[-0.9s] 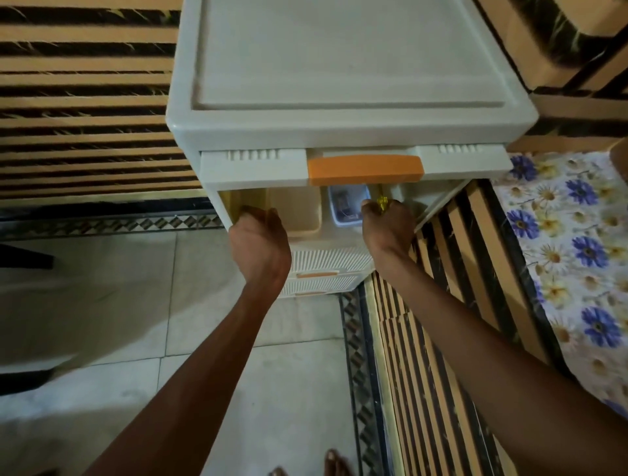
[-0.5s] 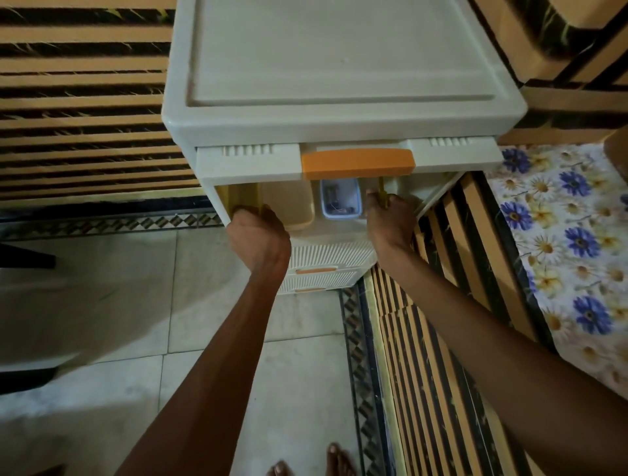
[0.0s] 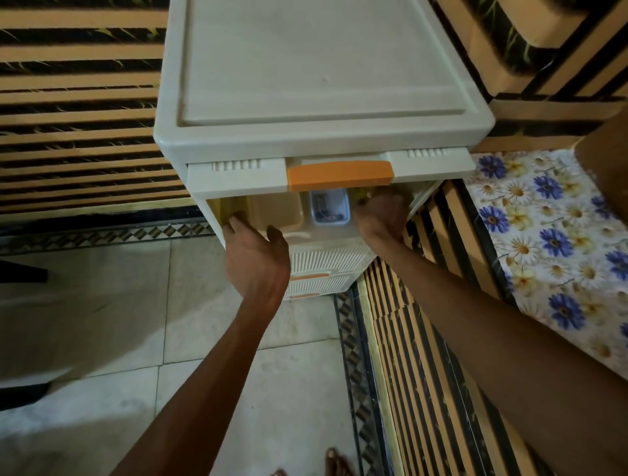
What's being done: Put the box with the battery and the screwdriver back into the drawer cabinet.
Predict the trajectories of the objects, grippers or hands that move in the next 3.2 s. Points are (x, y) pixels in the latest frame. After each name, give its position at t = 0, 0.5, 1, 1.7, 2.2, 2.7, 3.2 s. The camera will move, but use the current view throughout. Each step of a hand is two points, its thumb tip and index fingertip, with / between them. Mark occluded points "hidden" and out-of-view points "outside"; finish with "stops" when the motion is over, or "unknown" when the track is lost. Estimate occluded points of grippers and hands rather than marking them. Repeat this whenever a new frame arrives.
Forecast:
white ribbed cabinet flap with orange handle: (334, 172) (334, 172) (330, 177) (331, 264) (308, 214) (306, 218) (304, 217)
left hand: (271, 225)/(250, 218) (286, 259)/(291, 247) (305, 217)/(319, 167) (307, 334)/(322, 329) (304, 262)/(302, 247) (315, 279)/(321, 228) (303, 273)/(299, 237)
right hand: (357, 191)/(367, 204) (374, 204)/(378, 206) (412, 132)/(405, 105) (408, 141)/(397, 126) (403, 134)/(399, 114) stops

